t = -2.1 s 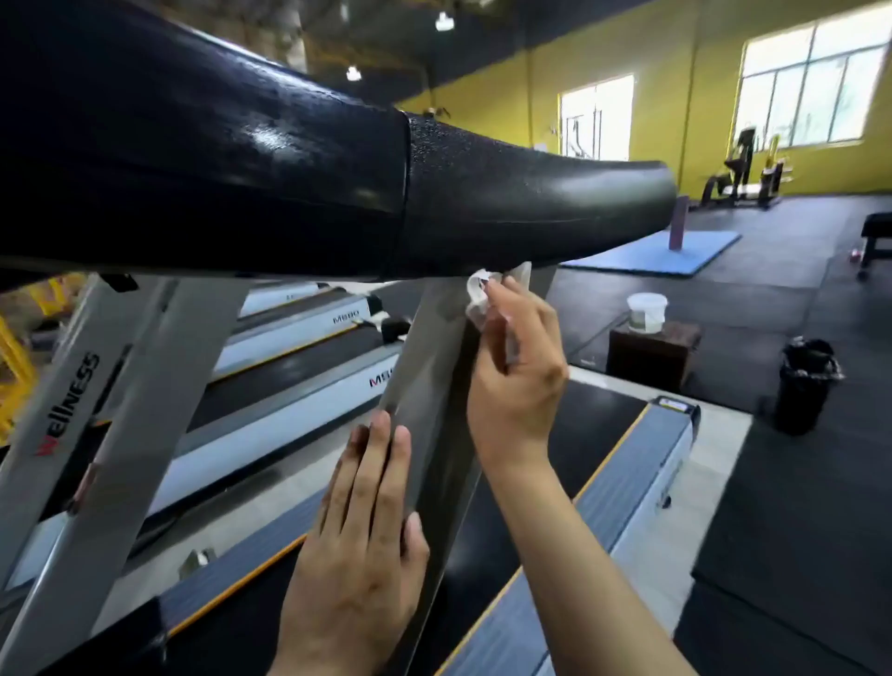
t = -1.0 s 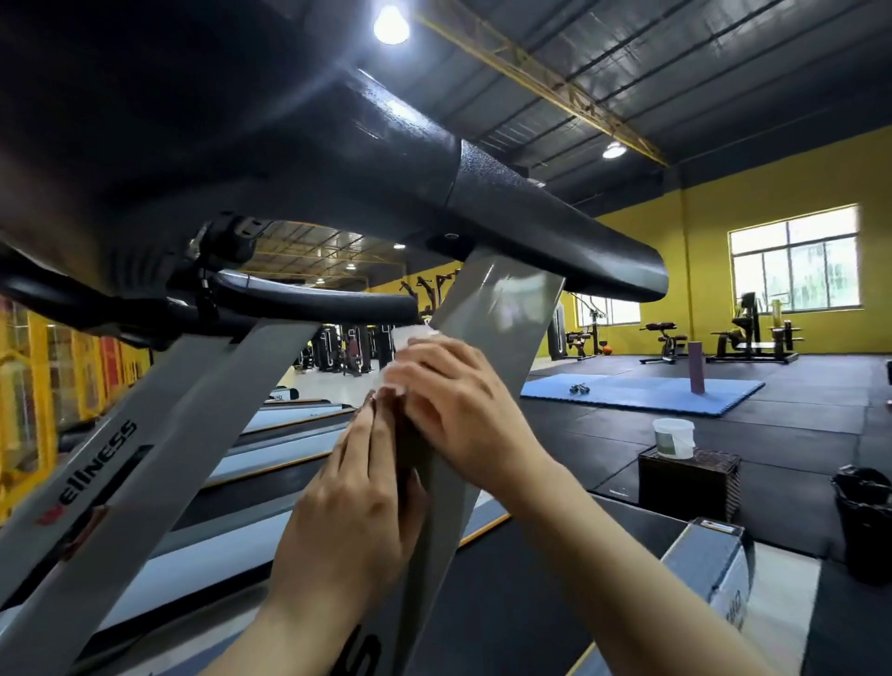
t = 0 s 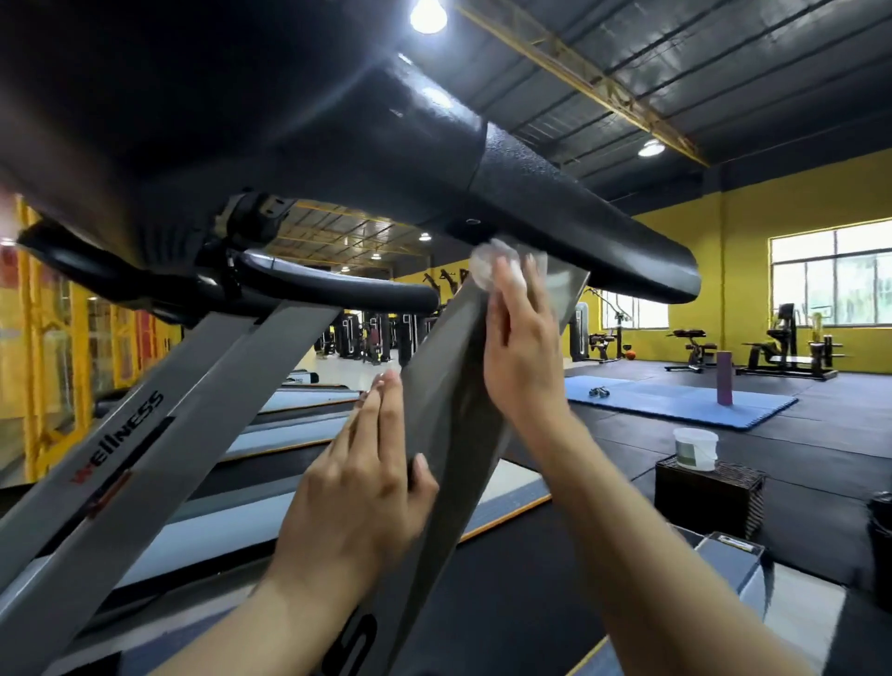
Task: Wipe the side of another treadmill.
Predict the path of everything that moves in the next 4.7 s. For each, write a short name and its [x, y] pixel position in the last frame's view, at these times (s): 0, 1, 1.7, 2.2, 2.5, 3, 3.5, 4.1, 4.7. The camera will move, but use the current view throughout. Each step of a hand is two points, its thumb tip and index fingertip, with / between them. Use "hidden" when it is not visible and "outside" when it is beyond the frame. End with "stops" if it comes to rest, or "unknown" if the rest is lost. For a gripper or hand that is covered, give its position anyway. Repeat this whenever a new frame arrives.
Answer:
white cleaning wipe: [503, 266] [503, 378] [441, 462] [439, 462] [453, 423] [429, 453] [322, 494] outside outside
left hand: [411, 459]/[382, 382] [307, 649]/[296, 535] [303, 662]/[297, 536] [295, 651]/[267, 534] [290, 649]/[271, 536] [300, 638]/[280, 531] [293, 633]/[260, 560] outside outside
right hand: [495, 296]/[492, 263] [471, 412]/[501, 371] [390, 523]/[445, 447] [388, 529]/[439, 449] [467, 480]/[447, 420] [405, 521]/[428, 461] [323, 546]/[307, 511] outside outside

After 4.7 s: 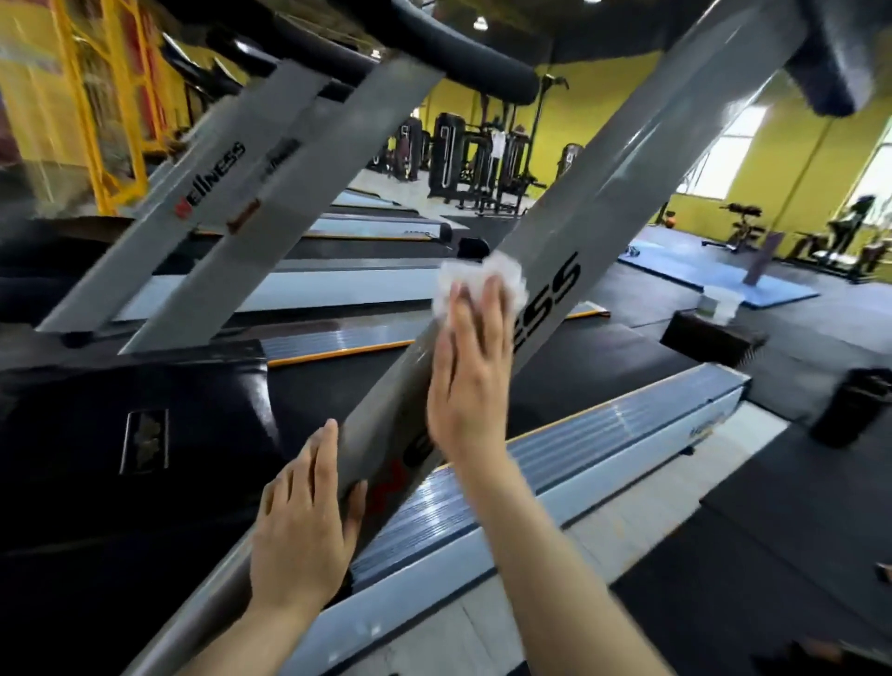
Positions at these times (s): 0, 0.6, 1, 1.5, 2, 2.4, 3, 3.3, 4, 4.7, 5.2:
white cleaning wipe: [478, 286] [486, 283] [578, 270] [573, 285] [548, 318] [473, 385] [307, 445] [390, 371] [374, 494] [367, 516] [287, 569]
left hand: [356, 486]/[319, 429] [366, 476]/[336, 407] [445, 380]/[440, 325] [432, 401]/[429, 336] [427, 402]/[429, 339] [311, 520]/[299, 454] [272, 565]/[249, 505] [273, 562]/[257, 511] [269, 569]/[255, 515] [271, 563]/[254, 510] [229, 620]/[209, 556]
right hand: [450, 330]/[465, 287] [463, 333]/[477, 283] [539, 291]/[573, 263] [518, 314]/[565, 272] [481, 359]/[538, 314] [404, 437]/[461, 385] [322, 465]/[296, 445] [406, 408]/[391, 380] [322, 541]/[373, 490] [306, 569]/[366, 506] [270, 637]/[283, 574]

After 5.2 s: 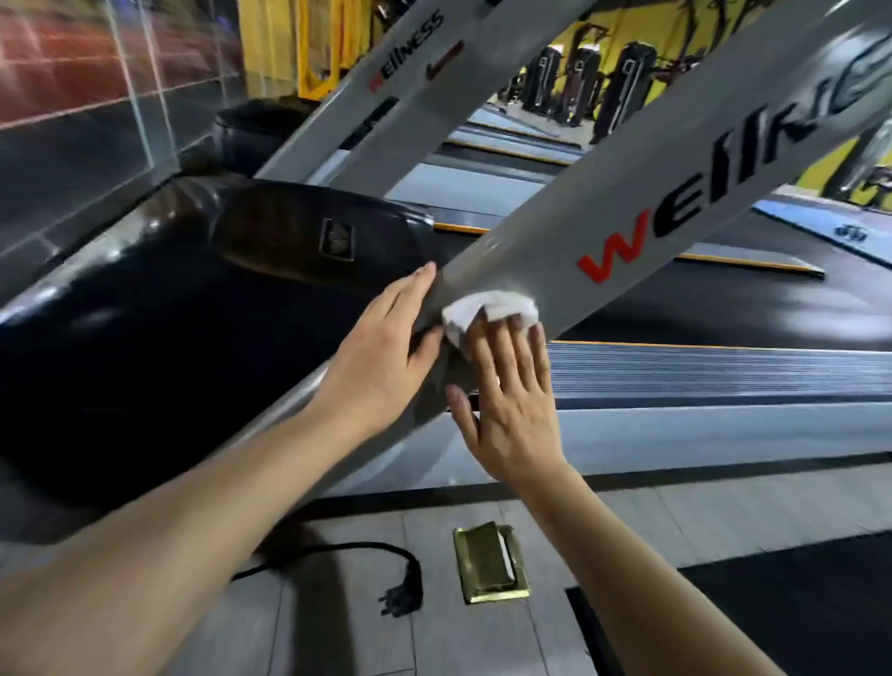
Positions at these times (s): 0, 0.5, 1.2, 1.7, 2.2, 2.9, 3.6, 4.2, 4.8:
white cleaning wipe: [489, 315] [340, 337] [180, 471] [138, 541] [177, 523] [346, 409] [419, 379] [714, 173] [427, 382]
left hand: [435, 331]/[427, 265] [242, 492]/[232, 426] [106, 589]/[108, 529] [83, 600]/[91, 548] [115, 582]/[120, 514] [220, 495]/[245, 417] [331, 397]/[354, 344] [336, 400]/[355, 343] [207, 486]/[230, 441]
right hand: [458, 377]/[485, 316] [330, 381]/[348, 340] [206, 516]/[167, 472] [173, 554]/[154, 537] [199, 543]/[198, 525] [304, 479]/[330, 412] [375, 423]/[409, 372] [645, 197]/[712, 175] [436, 407]/[423, 381]

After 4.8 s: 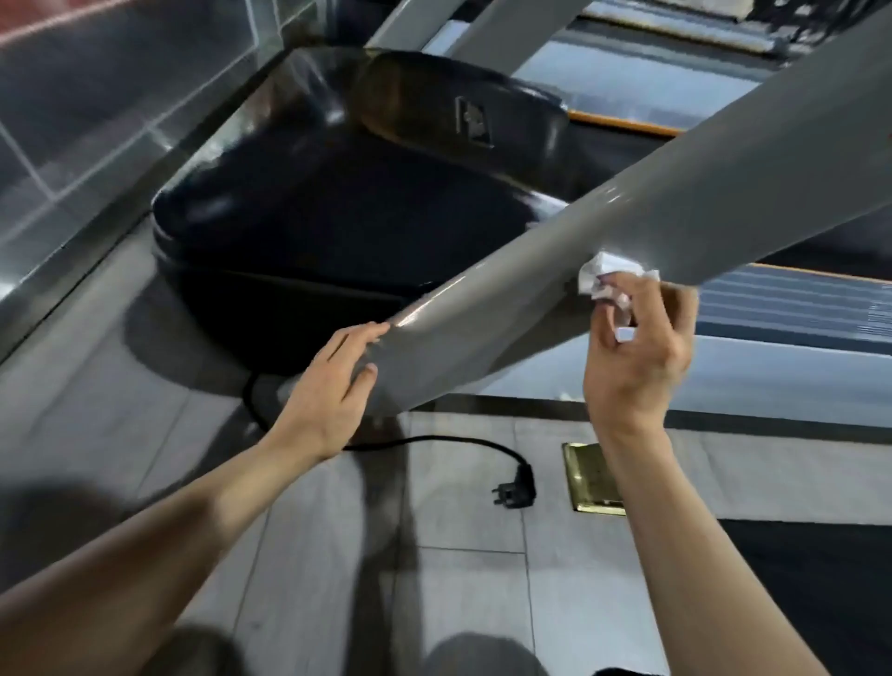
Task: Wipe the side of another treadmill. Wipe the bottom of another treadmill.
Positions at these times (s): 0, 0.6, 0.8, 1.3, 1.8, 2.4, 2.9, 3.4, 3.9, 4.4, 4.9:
white cleaning wipe: [613, 283] [367, 414] [378, 396] [356, 332] [377, 319] [631, 248] [728, 234] outside outside outside [726, 299]
left hand: [368, 364]/[387, 325] [309, 394]/[336, 354] [307, 401]/[332, 359] [288, 426]/[296, 381] [314, 409]/[328, 368] [610, 190]/[652, 142] [831, 97]/[816, 44] [840, 99]/[810, 58] outside/[829, 33] outside/[804, 45] [828, 342]/[865, 254]
right hand: [618, 313]/[610, 281] [382, 426]/[370, 416] [387, 407]/[374, 401] [381, 362]/[356, 340] [399, 352]/[374, 325] [609, 253]/[615, 234] [709, 242]/[721, 216] outside outside outside [746, 328]/[717, 311]

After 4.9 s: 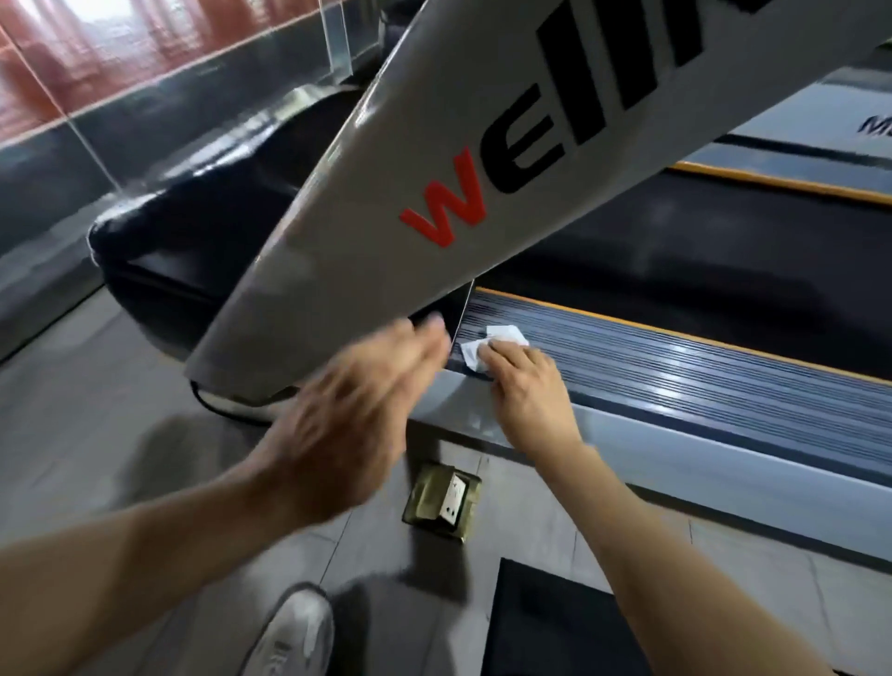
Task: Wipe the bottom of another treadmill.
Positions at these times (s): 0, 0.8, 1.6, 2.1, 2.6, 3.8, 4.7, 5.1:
white cleaning wipe: [492, 347] [474, 338] [518, 348] [513, 325] [554, 322] [605, 365] [759, 349] [737, 379]
left hand: [386, 397]/[423, 323] [426, 390]/[433, 331] [442, 393]/[435, 330] [450, 389]/[437, 332] [473, 398]/[491, 341] [569, 434]/[578, 367] [581, 447]/[586, 370] [575, 437]/[579, 365]
right hand: [501, 378]/[487, 357] [482, 364]/[472, 335] [500, 380]/[508, 349] [498, 347]/[508, 318] [531, 335]/[557, 312] [599, 413]/[607, 351] [720, 362]/[740, 339] [708, 401]/[725, 367]

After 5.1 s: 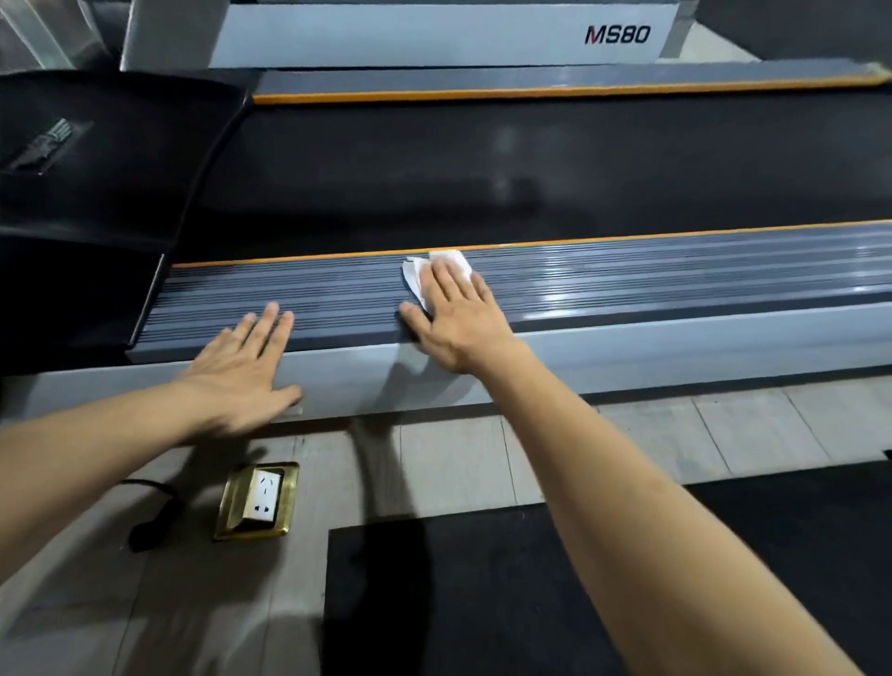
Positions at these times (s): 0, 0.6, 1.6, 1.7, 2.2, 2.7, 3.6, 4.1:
white cleaning wipe: [436, 276] [438, 300] [561, 246] [588, 235] [609, 238] [671, 264] [800, 251] [708, 243]
left hand: [299, 385]/[286, 311] [364, 359]/[353, 300] [538, 280]/[525, 242] [538, 277]/[526, 237] [536, 277]/[526, 240] [538, 271]/[529, 233] [685, 264]/[676, 233] [669, 268]/[668, 238]
right hand: [408, 304]/[434, 269] [414, 328]/[437, 285] [548, 270]/[543, 246] [576, 253]/[575, 233] [598, 258]/[600, 239] [647, 283]/[657, 259] [792, 273]/[772, 261] [728, 252]/[714, 234]

